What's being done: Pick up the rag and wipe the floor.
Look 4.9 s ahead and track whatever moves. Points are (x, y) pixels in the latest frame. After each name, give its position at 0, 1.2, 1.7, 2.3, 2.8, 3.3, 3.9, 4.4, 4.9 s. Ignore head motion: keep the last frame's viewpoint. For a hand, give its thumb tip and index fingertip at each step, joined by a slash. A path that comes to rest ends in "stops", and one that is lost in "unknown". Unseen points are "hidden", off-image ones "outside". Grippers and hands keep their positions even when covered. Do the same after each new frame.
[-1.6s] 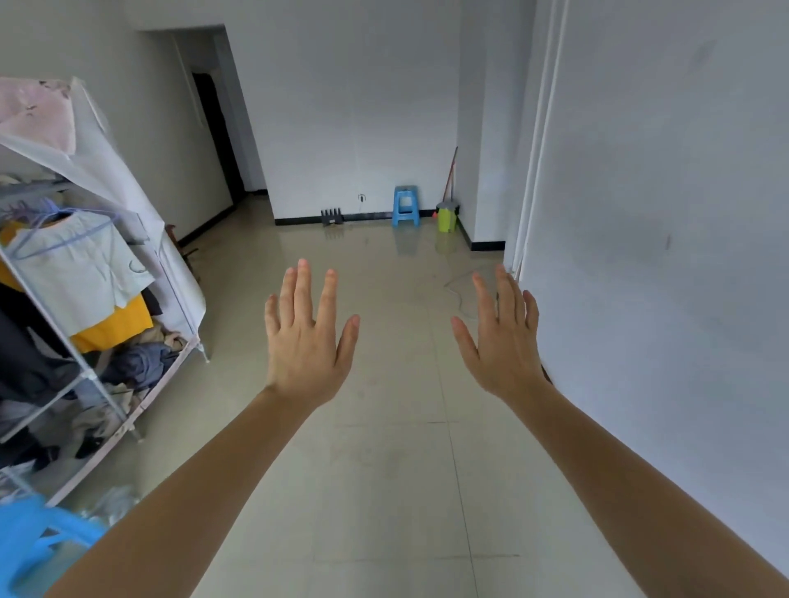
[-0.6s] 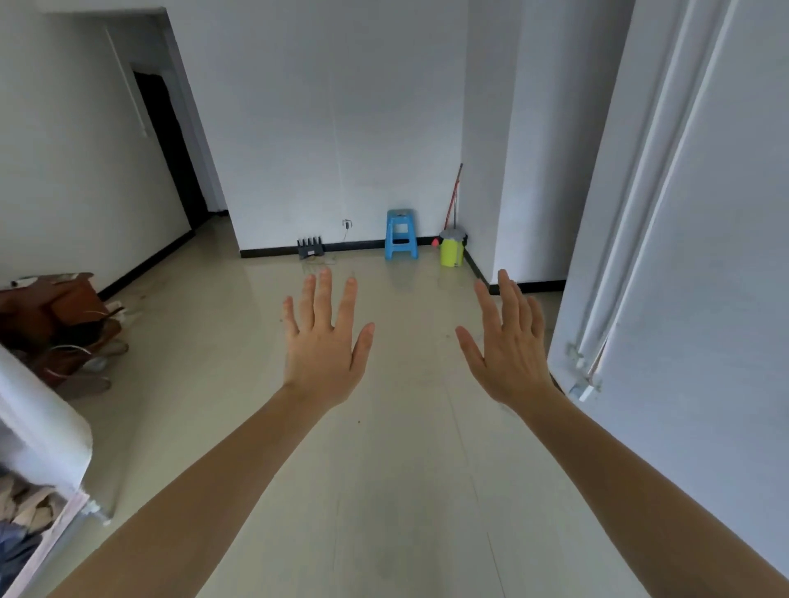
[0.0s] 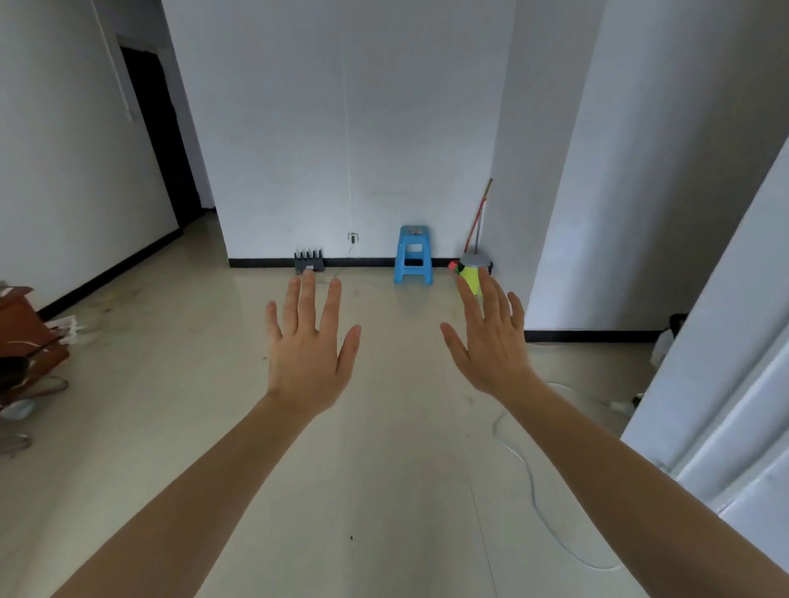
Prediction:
small grey-pink rag: (417, 229) (417, 229) (417, 229) (417, 229) (417, 229) (417, 229) (415, 233) (435, 193) (454, 154)
left hand: (352, 327)/(330, 287) (378, 184)/(372, 178) (388, 175)/(385, 171) (392, 170)/(389, 168) (405, 173)/(405, 170) (406, 204)/(408, 201) (401, 230)/(404, 230) (417, 192)/(423, 190) (450, 152)/(457, 147)
right hand: (447, 324)/(464, 280) (411, 190)/(418, 181) (417, 182)/(423, 174) (413, 176)/(416, 168) (423, 183)/(427, 180) (423, 207)/(427, 207) (417, 233)/(415, 233) (435, 191)/(436, 193) (450, 156)/(453, 157)

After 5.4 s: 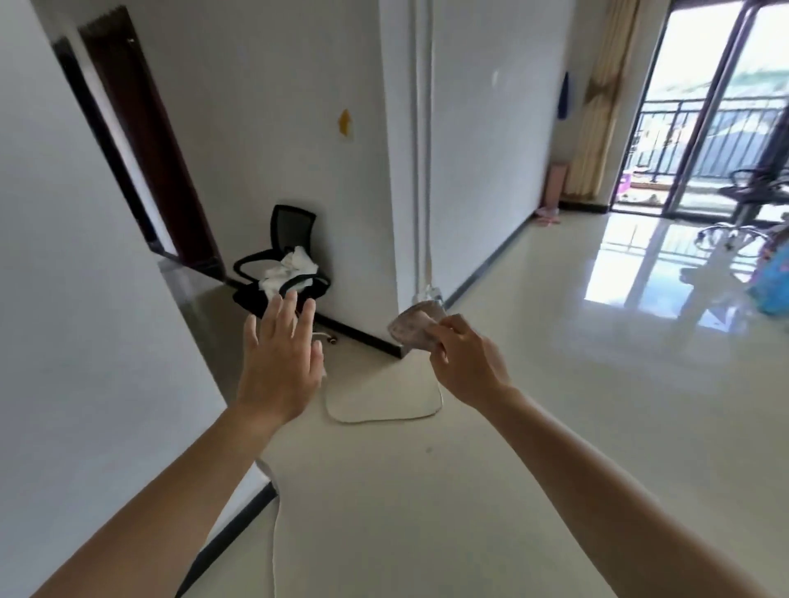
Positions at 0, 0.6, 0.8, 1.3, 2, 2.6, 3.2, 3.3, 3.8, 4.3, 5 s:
small grey-pink rag: (417, 324) (567, 242) (616, 228) (661, 195) (652, 175) (624, 203) (622, 210) (622, 217) (607, 301) (596, 354) (585, 349)
left hand: (315, 341)/(306, 306) (508, 237)/(507, 223) (553, 229)/(554, 211) (604, 200)/(604, 185) (612, 179)/(608, 171) (612, 204)/(601, 200) (618, 218)/(605, 217) (620, 228)/(607, 226) (610, 311)/(598, 312) (584, 359)/(574, 359) (581, 360)/(571, 360)
right hand: (435, 343)/(427, 331) (581, 260)/(578, 249) (627, 247)/(627, 238) (668, 207)/(668, 205) (660, 179)/(657, 179) (632, 203)/(628, 205) (629, 209)/(618, 207) (628, 216)/(618, 216) (611, 297)/(601, 297) (602, 350)/(593, 351) (592, 348)/(582, 346)

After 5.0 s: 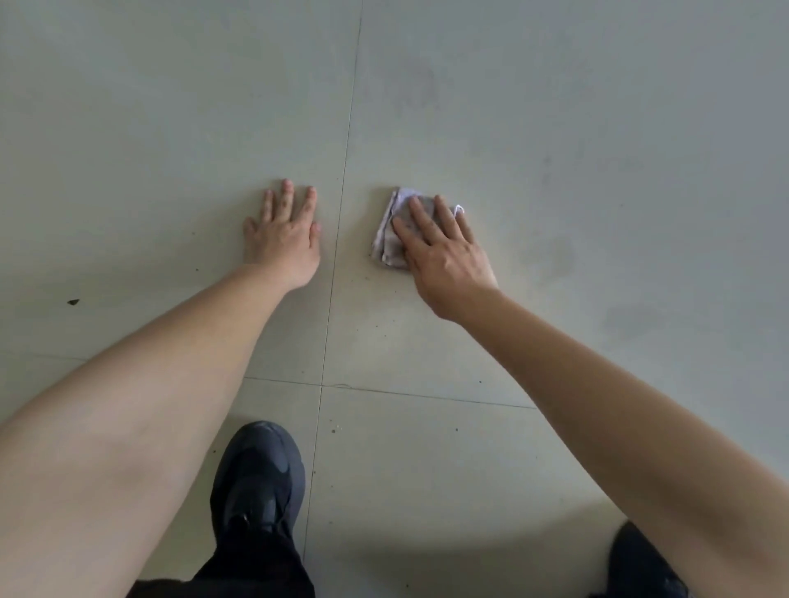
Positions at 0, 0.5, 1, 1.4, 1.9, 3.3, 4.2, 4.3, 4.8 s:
small grey-pink rag: (413, 228) (485, 224) (371, 335) (395, 180) (375, 77) (414, 108) (414, 350) (460, 279) (443, 377)
left hand: (314, 219)/(308, 186) (317, 223)/(307, 188) (317, 225)/(307, 192) (300, 193)/(295, 153) (313, 165)/(307, 131) (311, 164)/(305, 133) (352, 191)/(339, 160) (352, 189)/(337, 160) (411, 193)/(397, 161)
right hand: (416, 251)/(401, 208) (486, 245)/(477, 214) (387, 357)/(361, 328) (388, 199)/(384, 165) (369, 90)/(369, 56) (404, 130)/(406, 95) (429, 371)/(407, 342) (463, 304)/(450, 268) (453, 406)/(434, 372)

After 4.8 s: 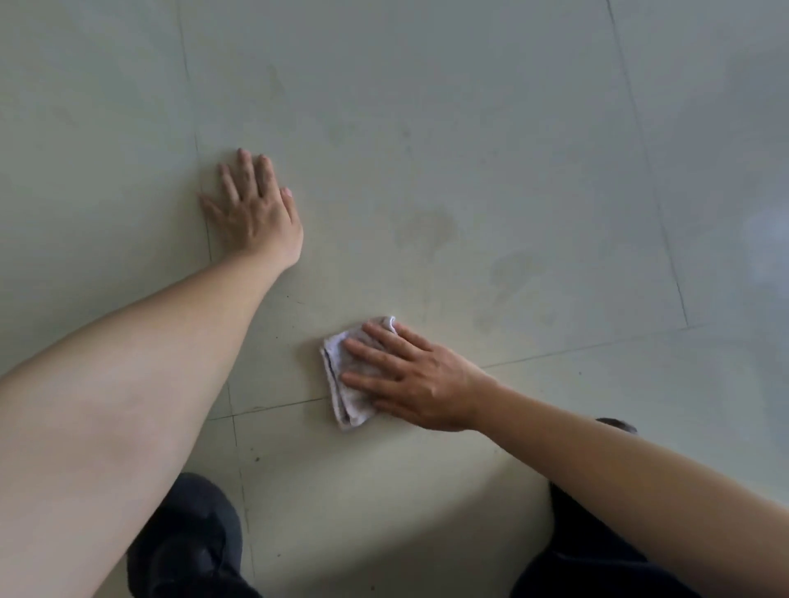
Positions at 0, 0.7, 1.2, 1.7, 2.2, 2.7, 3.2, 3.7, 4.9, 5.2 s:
small grey-pink rag: (359, 370) (345, 320) (344, 107) outside outside (347, 138) (475, 192) (530, 273) (493, 221) (634, 194)
left hand: (282, 192)/(259, 162) (267, 186)/(243, 150) (218, 126)/(184, 89) (231, 105)/(198, 73) (230, 104)/(199, 75) (233, 103)/(202, 72) (322, 200)/(313, 166) (329, 210)/(323, 175) (344, 217)/(343, 184) (342, 212)/(344, 182)
right hand: (376, 396)/(349, 368) (366, 337)/(341, 313) (333, 132)/(329, 97) (306, 17)/outside outside (341, 172)/(336, 138) (452, 219)/(465, 182) (505, 295)/(528, 260) (488, 244)/(486, 211) (609, 194)/(634, 179)

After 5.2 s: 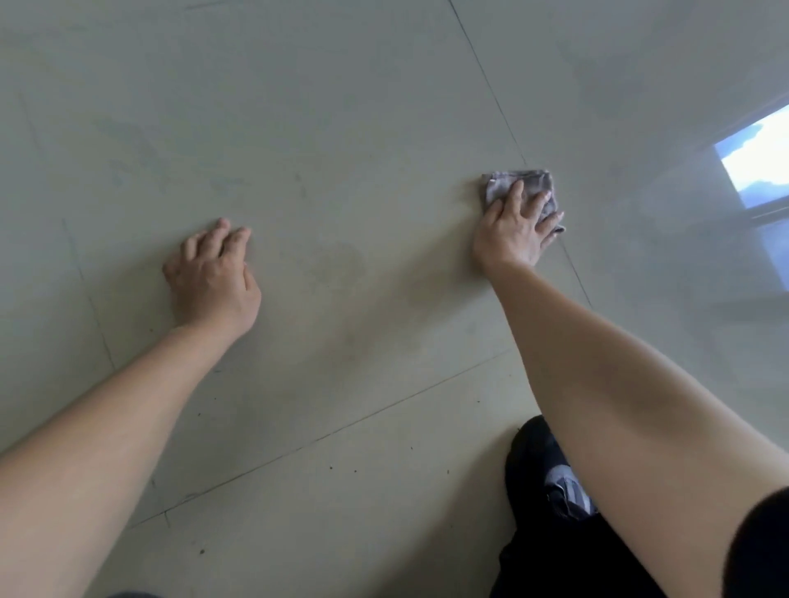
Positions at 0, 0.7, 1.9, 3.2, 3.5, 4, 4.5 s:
small grey-pink rag: (520, 200) (502, 117) outside (391, 252) (356, 312) (679, 265) (583, 231)
left hand: (242, 269)/(241, 236) (244, 175)/(208, 141) (245, 166)/(207, 134) (244, 171)/(212, 142) (283, 223)/(261, 184) (456, 263)/(455, 220) (520, 212)/(509, 178)
right hand: (498, 204)/(518, 186) (479, 122)/(500, 105) outside (370, 276)/(381, 239) (341, 343)/(344, 301) (653, 276)/(667, 255) (582, 250)/(572, 212)

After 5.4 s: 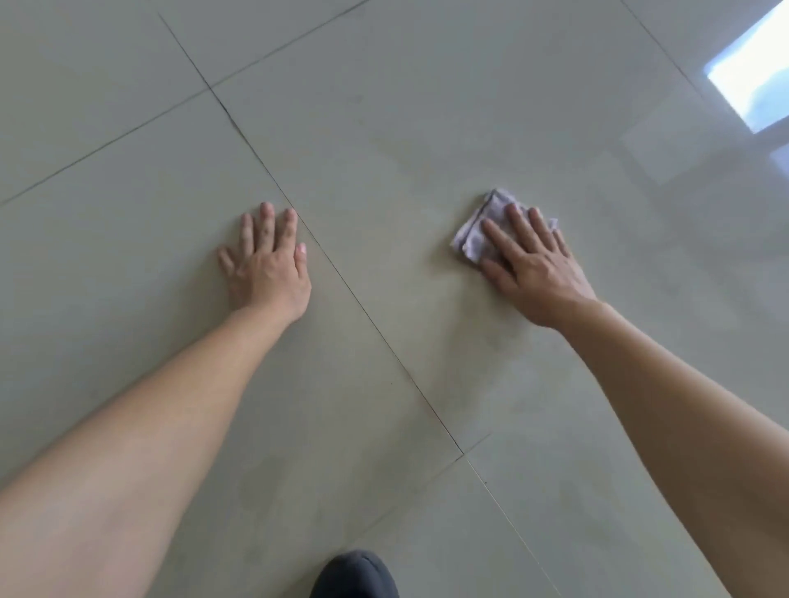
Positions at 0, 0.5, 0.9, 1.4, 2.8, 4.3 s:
small grey-pink rag: (497, 231) (400, 225) (321, 195) (284, 110) (578, 181) (591, 225)
left hand: (295, 245)/(285, 210) (259, 210)/(238, 181) (243, 208)/(208, 182) (241, 206)/(208, 183) (243, 207)/(208, 185) (488, 211)/(474, 163)
right hand: (487, 259)/(491, 220) (404, 254)/(390, 216) (325, 222)/(309, 191) (284, 136)/(271, 107) (568, 198)/(574, 169) (562, 239)/(587, 216)

